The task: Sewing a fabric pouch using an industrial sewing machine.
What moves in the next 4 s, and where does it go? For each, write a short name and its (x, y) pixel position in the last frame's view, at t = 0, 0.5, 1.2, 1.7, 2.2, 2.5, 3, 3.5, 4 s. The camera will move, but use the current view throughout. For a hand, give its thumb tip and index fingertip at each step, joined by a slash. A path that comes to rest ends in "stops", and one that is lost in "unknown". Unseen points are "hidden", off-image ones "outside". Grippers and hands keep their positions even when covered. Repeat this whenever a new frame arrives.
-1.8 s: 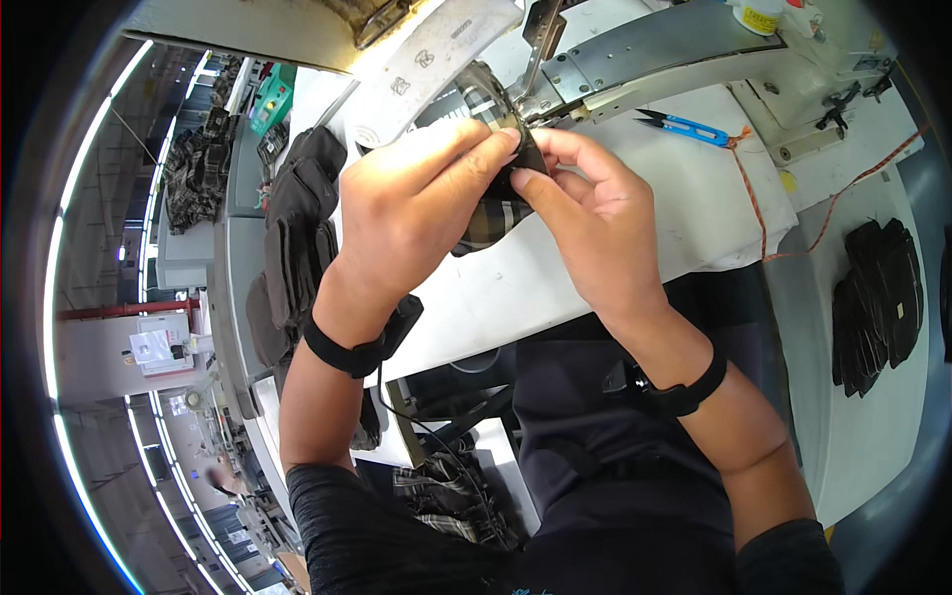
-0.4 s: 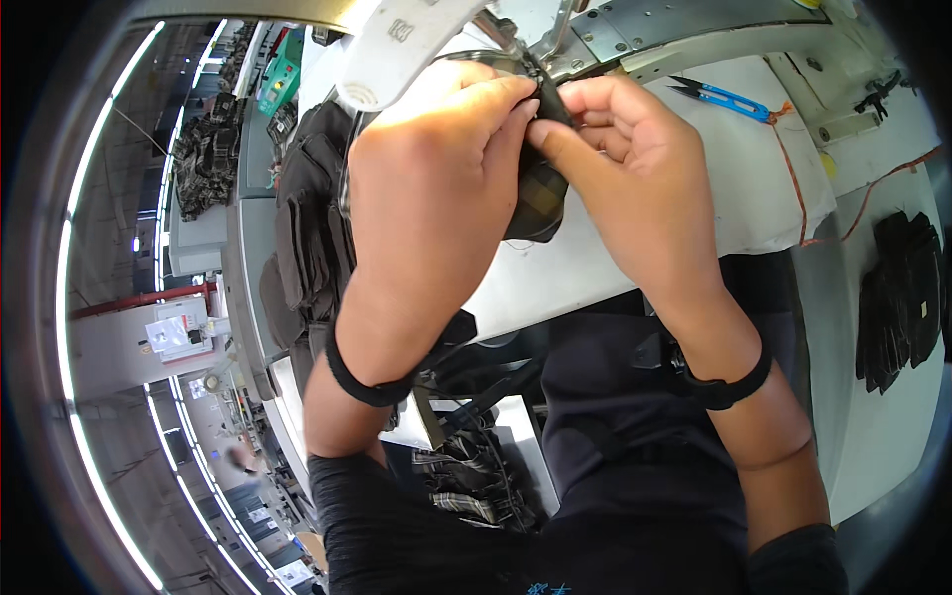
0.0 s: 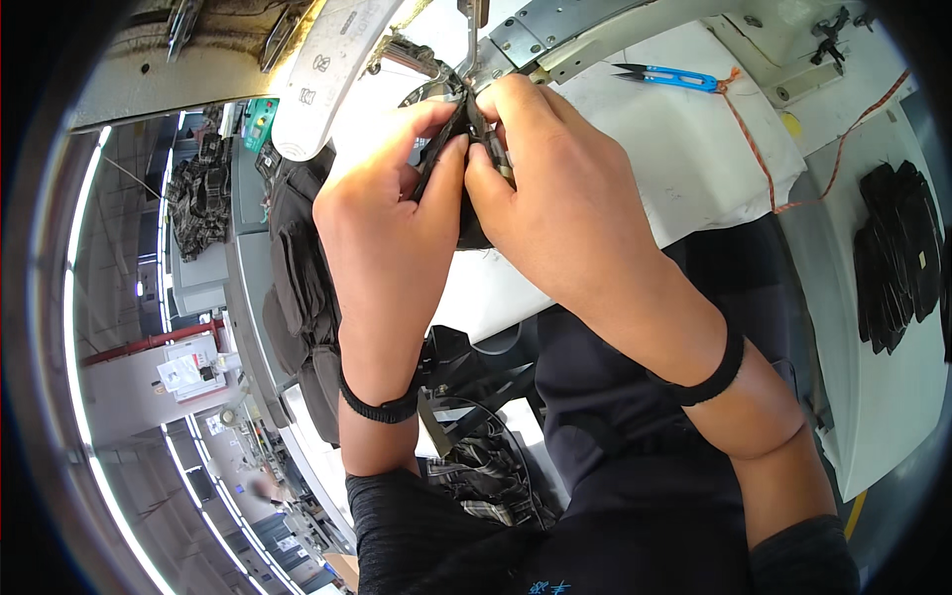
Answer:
plaid fabric pouch: (449, 156) (454, 173) (444, 155) (451, 167) (449, 163) (409, 165) (374, 172) (363, 176) (359, 174)
left hand: (453, 151)/(440, 122) (452, 142)/(450, 113) (451, 131)/(435, 106) (447, 135)/(433, 98) (453, 128)/(440, 104) (450, 136)/(449, 109) (464, 141)/(458, 109) stops
right hand: (485, 147)/(495, 115) (500, 162)/(523, 160) (490, 157)/(488, 134) (483, 154)/(486, 140) (486, 154)/(497, 164) (485, 169)/(469, 160) (481, 162)/(472, 168) (484, 158)/(494, 185) (484, 155)/(466, 171)

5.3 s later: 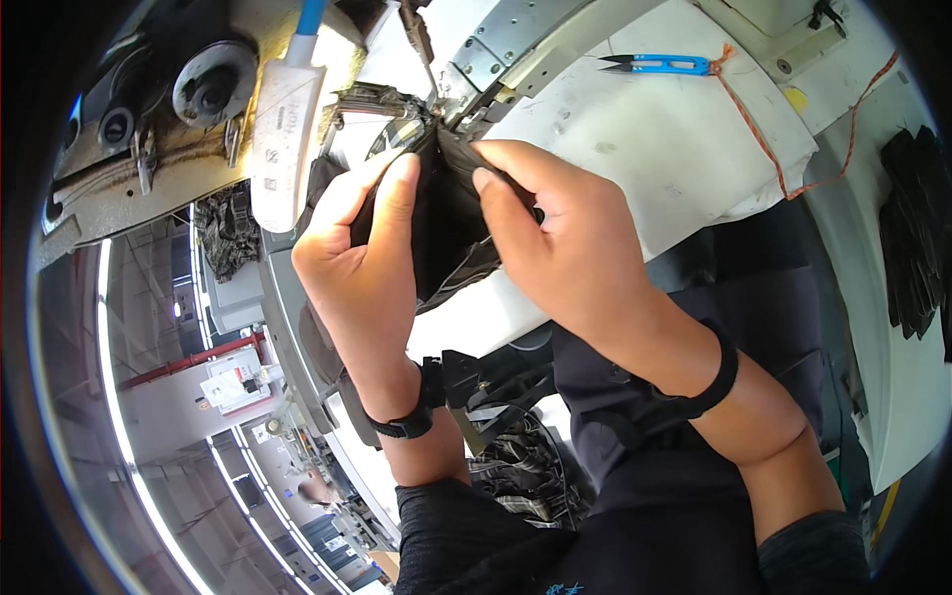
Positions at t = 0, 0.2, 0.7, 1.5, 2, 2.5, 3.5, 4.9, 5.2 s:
plaid fabric pouch: (424, 208) (423, 202) (423, 204) (421, 206) (368, 224) (370, 220) (423, 203) (440, 196) (437, 202)
left hand: (401, 167)/(393, 152) (415, 161)/(405, 149) (424, 160)/(412, 151) (419, 160)/(413, 147) (445, 176)/(426, 152) (461, 169)/(447, 146) (442, 192)/(449, 142) (442, 189)/(434, 143) (422, 191)/(431, 152)
right hand: (484, 189)/(489, 175) (492, 193)/(481, 161) (493, 187)/(471, 149) (491, 182)/(470, 147) (475, 188)/(447, 157) (482, 174)/(455, 148) (514, 200)/(477, 155) (491, 179)/(480, 154) (492, 174)/(478, 147)

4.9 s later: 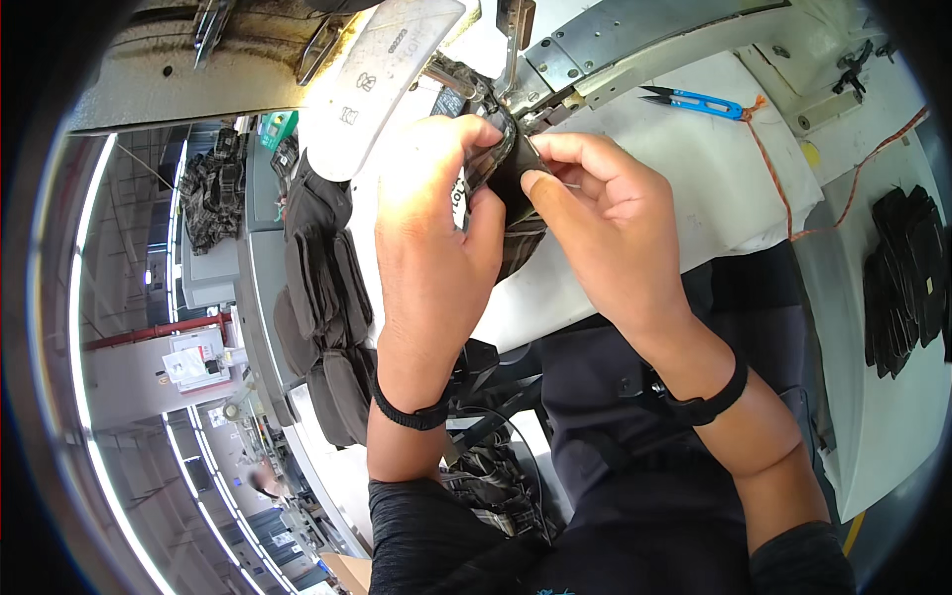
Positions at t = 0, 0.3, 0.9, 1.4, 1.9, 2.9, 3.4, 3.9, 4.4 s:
plaid fabric pouch: (476, 190) (475, 196) (468, 196) (467, 193) (459, 236) (505, 224) (479, 230) (492, 242) (498, 247)
left hand: (478, 184)/(483, 134) (461, 182)/(484, 142) (474, 159)/(491, 128) (457, 168)/(469, 115) (472, 160)/(486, 133) (484, 208)/(482, 179) (455, 268)/(444, 233) (472, 297)/(451, 247) (447, 307)/(439, 266)
right hand: (532, 182)/(523, 156) (533, 178)/(524, 148) (517, 157)/(525, 155) (501, 152)/(529, 157) (508, 156)/(527, 167) (538, 159)/(527, 176) (515, 200)/(537, 213) (548, 249)/(538, 197) (565, 266)/(549, 237)

